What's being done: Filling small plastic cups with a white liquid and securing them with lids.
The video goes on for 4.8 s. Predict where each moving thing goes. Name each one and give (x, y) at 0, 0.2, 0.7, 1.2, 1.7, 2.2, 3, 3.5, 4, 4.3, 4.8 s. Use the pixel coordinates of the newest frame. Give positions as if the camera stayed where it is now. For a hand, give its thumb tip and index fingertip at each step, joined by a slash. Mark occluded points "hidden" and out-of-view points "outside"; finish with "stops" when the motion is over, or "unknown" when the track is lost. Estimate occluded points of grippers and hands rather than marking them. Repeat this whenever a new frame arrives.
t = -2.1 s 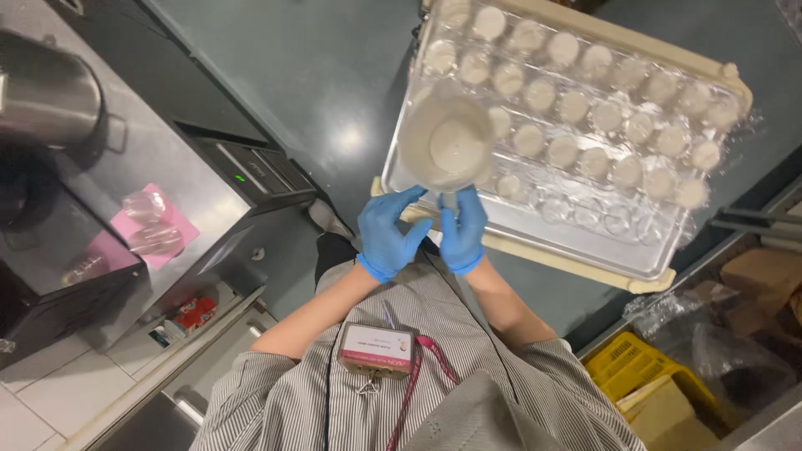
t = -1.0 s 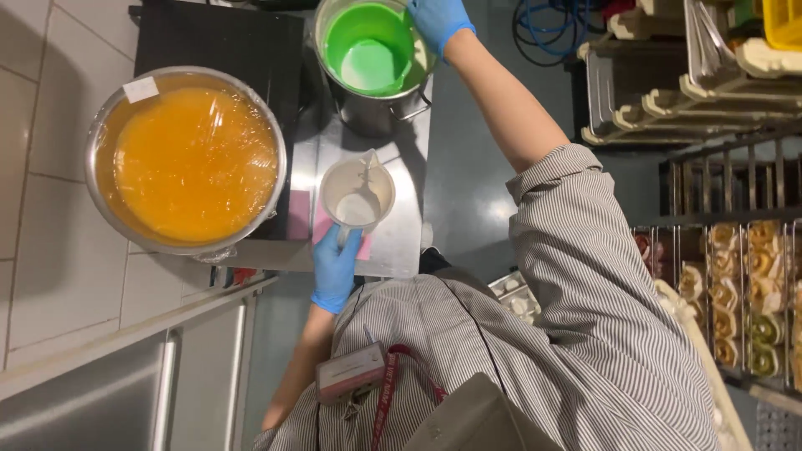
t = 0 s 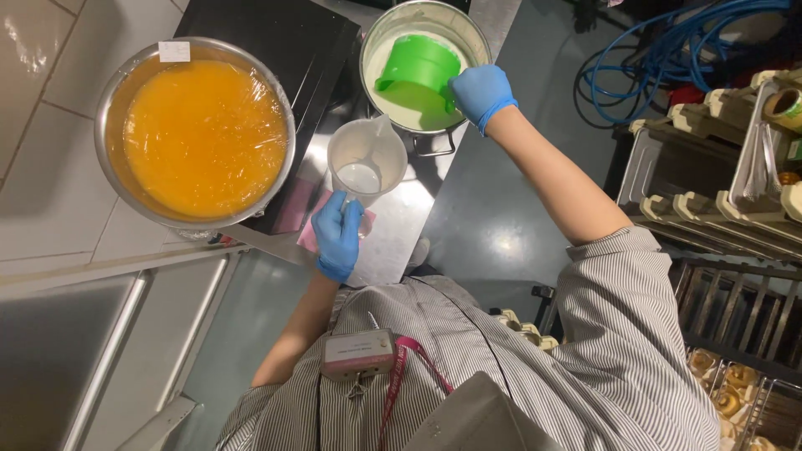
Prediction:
translucent plastic measuring jug: (366, 159) (358, 157) (354, 133) (379, 74) (394, 61) (398, 54) (395, 45) (388, 44) (375, 50) (358, 74) (363, 133)
green plastic scoop: (417, 74) (420, 78) (426, 64) (456, 2) (452, 1) outside outside outside outside (460, 21) (423, 67)
left hand: (354, 203)/(356, 217) (347, 199)/(346, 208) (353, 161)/(341, 177) (382, 95)/(365, 115) (396, 78)/(375, 100) (397, 75)/(378, 98) (388, 70)/(375, 96) (378, 68)/(369, 92) (358, 83)/(354, 108) (338, 117)/(337, 143) (329, 172)/(332, 194)
right hand: (459, 93)/(461, 92) (452, 105)/(455, 95) (467, 97)/(469, 102) (515, 44)/(515, 33) (524, 28)/(535, 1) (526, 25)/outside (500, 33)/outside (493, 45)/(503, 13) (527, 27)/(526, 15) (494, 60)/(496, 51) (462, 105)/(471, 97)

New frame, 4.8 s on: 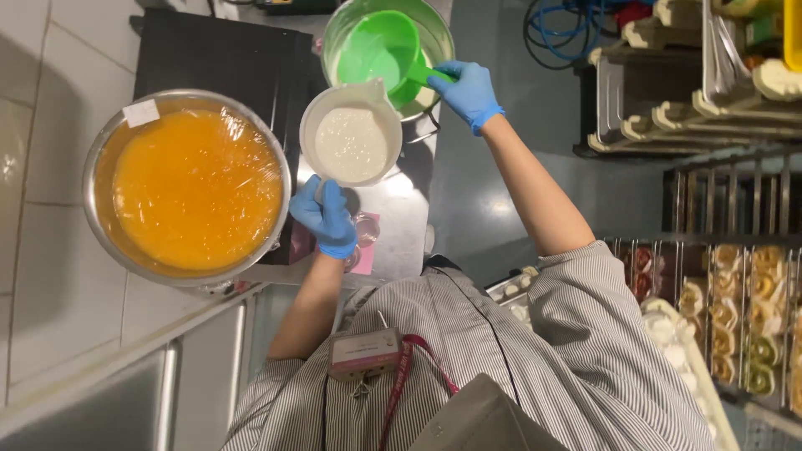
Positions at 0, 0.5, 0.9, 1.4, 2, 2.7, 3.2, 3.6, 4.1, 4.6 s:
translucent plastic measuring jug: (351, 134) (482, 224) (553, 377) outside outside outside outside outside outside outside
left hand: (330, 182)/(339, 203) (441, 246)/(428, 255) (512, 375)/(497, 366) outside outside outside (532, 429)/(530, 418) stops
right hand: (432, 80)/(438, 70) (537, 278)/(540, 266) (518, 417)/(518, 409) outside outside outside outside outside outside outside

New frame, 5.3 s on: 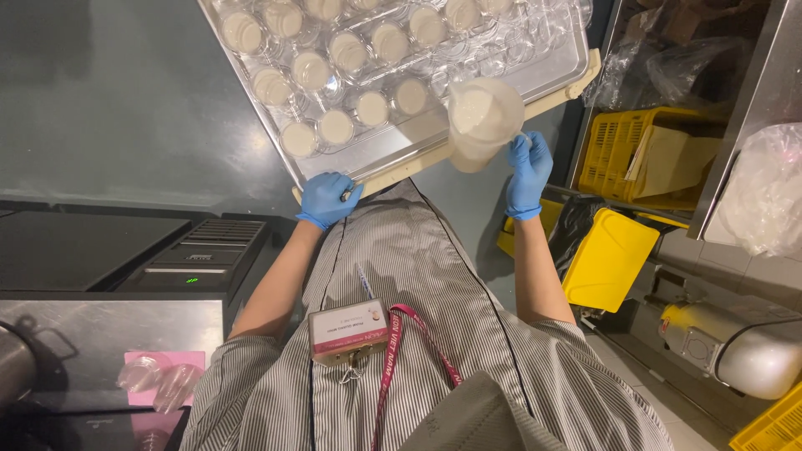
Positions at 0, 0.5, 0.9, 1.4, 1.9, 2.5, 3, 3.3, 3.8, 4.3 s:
translucent plastic measuring jug: (482, 121) (499, 123) (500, 126) (504, 127) (505, 123) (527, 108) (532, 108) stops
left hand: (358, 185)/(347, 190) (358, 183)/(347, 189) (358, 183)/(347, 189) (358, 182)/(347, 191) (361, 184)/(350, 191) (456, 113)/(457, 58) (452, 102)/(459, 56) (457, 102)/(460, 55) (471, 94)/(471, 53) (485, 93)/(490, 43)
right hand: (520, 138)/(514, 148) (527, 129)/(527, 130) (528, 128)/(528, 130) (532, 127)/(531, 131) (535, 127)/(532, 132) (560, 119)/(553, 133) (559, 113)/(554, 117) (555, 108)/(553, 119) (554, 108)/(551, 118) (558, 110)/(557, 121)

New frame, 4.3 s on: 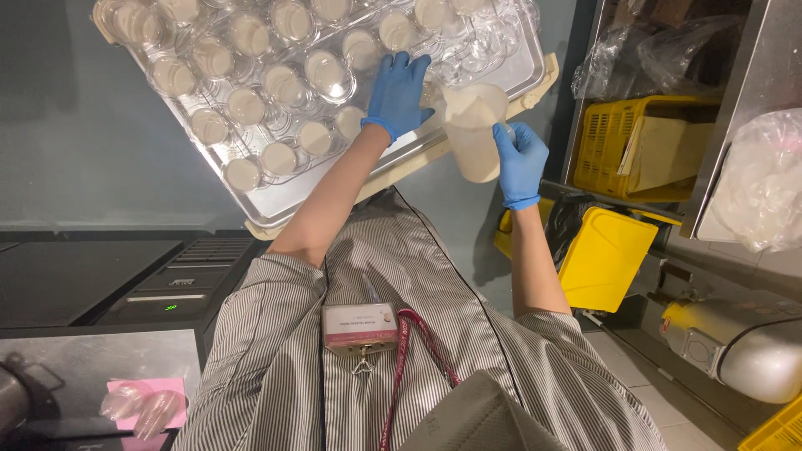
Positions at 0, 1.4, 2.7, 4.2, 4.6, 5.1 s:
translucent plastic measuring jug: (475, 130) (474, 113) (502, 117) (519, 100) (527, 93) (527, 95)
left hand: (430, 112)/(427, 62) (410, 188)/(404, 183) stops
right hand: (498, 128)/(500, 139) (506, 121)/(501, 130) (525, 106)/(524, 115) (553, 98)/(547, 109) (554, 79)/(550, 89) (551, 76)/(548, 84)

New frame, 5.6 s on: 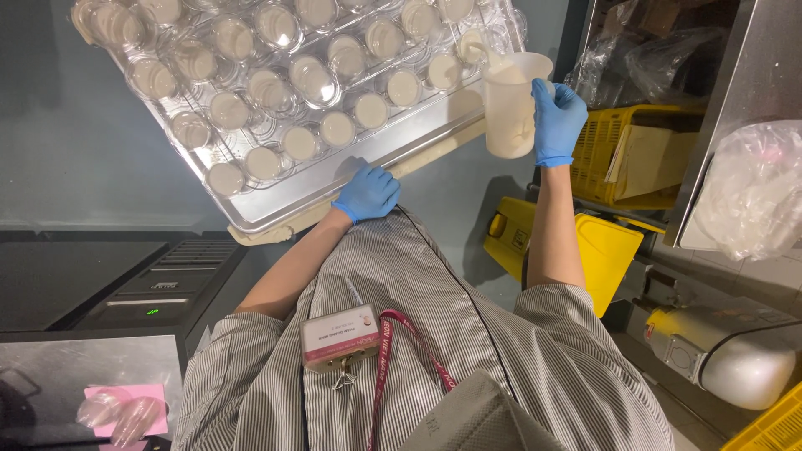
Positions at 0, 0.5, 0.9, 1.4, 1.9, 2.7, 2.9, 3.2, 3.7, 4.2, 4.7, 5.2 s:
translucent plastic measuring jug: (514, 103) (515, 102) (514, 102) (522, 93) (542, 101) (563, 140) (563, 143) (560, 143) (567, 135) (563, 94) (602, 131) (604, 174)
left hand: (396, 190)/(388, 190) (396, 190)/(389, 191) (396, 191)/(388, 191) (396, 192)/(388, 192) (444, 112)/(442, 66) (478, 83)/(483, 33) (476, 76)/(483, 33) (486, 72)/(495, 22) (499, 54)/(515, 6) (456, 177)/(461, 164) (446, 200)/(439, 195) (495, 202)/(487, 200)
right hand: (538, 82)/(535, 89) (539, 82)/(537, 87) (539, 82)/(537, 87) (557, 90)/(549, 101) (577, 130)/(567, 142) (592, 175)/(579, 180) (593, 178)/(580, 180) (588, 178)/(576, 181) (594, 169)/(583, 174) (597, 106)/(585, 116) (626, 164)/(613, 175) (623, 203)/(617, 204)

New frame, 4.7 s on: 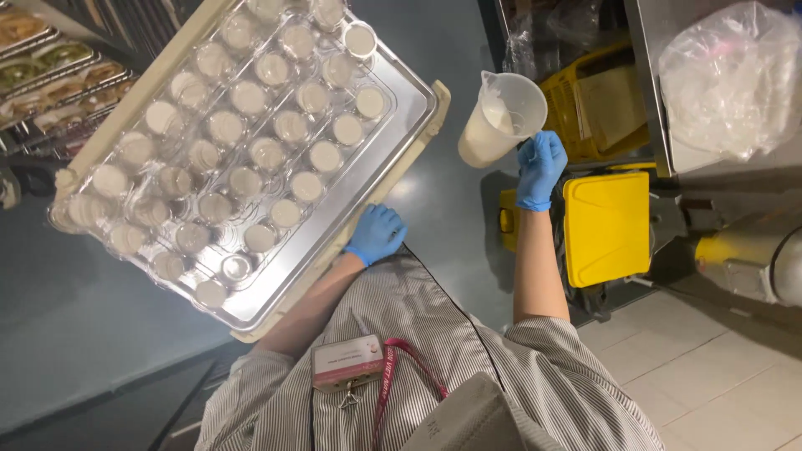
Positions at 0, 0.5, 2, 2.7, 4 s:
translucent plastic measuring jug: (504, 116) (551, 143) (533, 98) (553, 40) (421, 25)
small clear plastic lidded cup: hidden (463, 96) (472, 76) (418, 91) (387, 87)
left hand: (404, 232)/(397, 231) (464, 211)/(457, 212) (475, 83)/(463, 69) (430, 84)/(395, 96) (400, 74)/(383, 105)
right hand: (540, 135)/(534, 149) (583, 162)/(577, 165) (558, 99)/(549, 102) (599, 14)/(590, 33) (445, 1)/outside

